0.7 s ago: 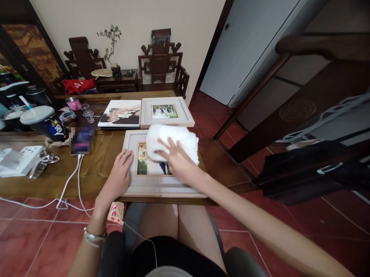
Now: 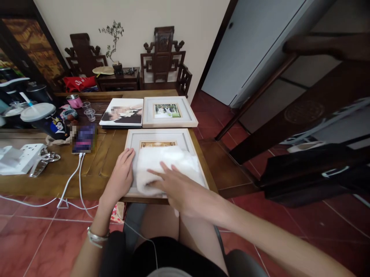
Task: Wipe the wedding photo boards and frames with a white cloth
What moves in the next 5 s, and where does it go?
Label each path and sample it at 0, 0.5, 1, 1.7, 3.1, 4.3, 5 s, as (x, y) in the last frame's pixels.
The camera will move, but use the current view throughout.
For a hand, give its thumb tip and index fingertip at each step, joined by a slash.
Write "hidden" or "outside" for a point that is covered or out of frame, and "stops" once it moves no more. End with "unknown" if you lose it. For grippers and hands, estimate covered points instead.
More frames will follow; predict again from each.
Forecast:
white fluffy cloth: (168, 169) (156, 150) (165, 176) (157, 116) (208, 167) (175, 129) (198, 132)
left hand: (131, 164)/(138, 151) (133, 160)/(131, 144) (131, 163)/(138, 153) stops
right hand: (174, 191)/(148, 185) (152, 168)/(137, 165) (173, 200)/(148, 199) (160, 135)/(144, 131) (217, 187)/(188, 178) (175, 145)/(161, 139) (202, 136)/(182, 134)

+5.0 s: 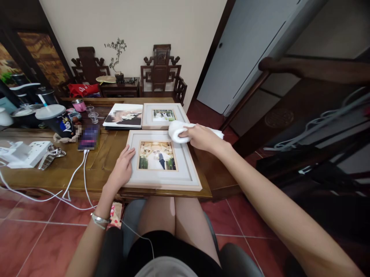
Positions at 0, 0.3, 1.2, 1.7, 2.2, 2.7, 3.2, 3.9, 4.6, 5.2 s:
white fluffy cloth: (191, 132) (188, 124) (187, 139) (185, 149) (180, 156) (172, 137) (176, 173) (155, 147) (173, 168) (187, 171)
left hand: (130, 159)/(138, 151) (130, 160)/(138, 151) (131, 159)/(138, 151) (131, 158)/(138, 151) (131, 158)/(138, 151) (132, 159)/(139, 151) (133, 158)/(139, 150) (134, 154)/(134, 142) (131, 158)/(137, 150) (131, 159)/(137, 151)
right hand: (195, 135)/(178, 134) (185, 136)/(172, 134) (189, 151)/(175, 147) (197, 164)/(176, 156) (183, 171)/(165, 169) (173, 153)/(156, 145) (184, 191)/(156, 192) (156, 162)/(137, 160) (176, 186)/(158, 189) (188, 192)/(167, 192)

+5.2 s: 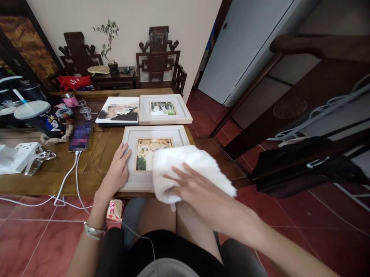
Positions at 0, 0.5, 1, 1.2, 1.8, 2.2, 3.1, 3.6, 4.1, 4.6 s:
white fluffy cloth: (188, 173) (201, 139) (151, 128) (166, 127) (205, 159) (191, 133) (160, 122) (183, 130) (140, 130) (146, 153)
left hand: (126, 160)/(133, 151) (126, 162)/(134, 152) (126, 162)/(133, 152) (126, 162)/(134, 152) (126, 162)/(134, 151) (126, 161)/(133, 152) (127, 160)/(132, 149) (126, 161)/(133, 154) (127, 162)/(134, 154) (121, 150)/(120, 141)
right hand: (190, 198)/(166, 197) (200, 155)/(184, 152) (146, 139)/(139, 139) (164, 138)/(155, 140) (208, 172)/(186, 174) (192, 147)/(176, 144) (154, 138)/(142, 129) (172, 143)/(164, 142) (132, 139)/(125, 138) (149, 166)/(130, 168)

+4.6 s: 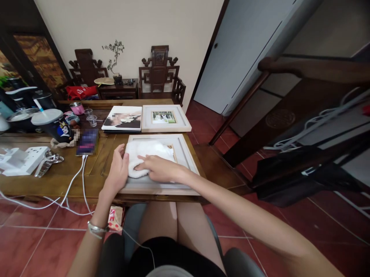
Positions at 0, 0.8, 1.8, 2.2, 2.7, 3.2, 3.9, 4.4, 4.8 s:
white fluffy cloth: (149, 158) (150, 161) (161, 178) (168, 182) (181, 181) (169, 182) (174, 125) (157, 135) (191, 138)
left hand: (126, 153)/(125, 146) (126, 149)/(131, 145) (131, 158)/(138, 148) (133, 156)/(143, 148) (138, 152)/(141, 148) (141, 154)/(142, 148) (143, 156)/(143, 148) (142, 156)/(144, 150) (135, 156)/(143, 148)
right hand: (152, 169)/(134, 171) (148, 179)/(133, 177) (154, 202)/(141, 195) (160, 206)/(146, 200) (165, 205)/(155, 197) (152, 202)/(145, 196) (177, 147)/(158, 138) (154, 146)/(143, 146) (196, 148)/(178, 147)

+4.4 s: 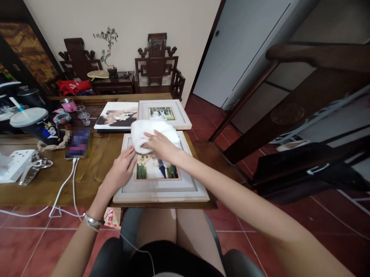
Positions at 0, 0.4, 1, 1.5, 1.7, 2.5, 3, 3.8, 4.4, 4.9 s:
white fluffy cloth: (154, 135) (191, 138) (189, 137) (202, 173) (176, 126) (176, 152) (178, 165) (168, 146) (158, 141) (166, 173)
left hand: (137, 159)/(140, 152) (130, 159)/(139, 150) (137, 158)/(140, 148) (137, 157)/(140, 150) (137, 157)/(140, 149) (136, 157)/(140, 149) (136, 157)/(139, 148) (135, 157)/(140, 149) (134, 154)/(133, 139) (134, 155)/(136, 146)
right hand: (150, 148)/(139, 148) (196, 150)/(177, 149) (191, 152)/(175, 147) (210, 187)/(182, 182) (182, 143)/(162, 135) (176, 170)/(157, 160) (186, 186)/(157, 181) (171, 163)/(150, 158) (152, 157)/(138, 152) (174, 196)/(152, 198)

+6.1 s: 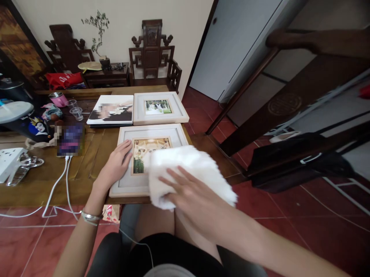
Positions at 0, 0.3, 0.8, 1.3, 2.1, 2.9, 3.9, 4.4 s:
white fluffy cloth: (187, 176) (215, 162) (219, 172) (145, 129) (203, 158) (211, 181) (174, 159) (172, 149)
right hand: (183, 206)/(164, 200) (210, 182)/(192, 183) (221, 194)/(193, 189) (147, 142)/(135, 141) (208, 173)/(185, 175) (226, 206)/(193, 203) (183, 186)/(155, 180) (176, 167)/(154, 163)

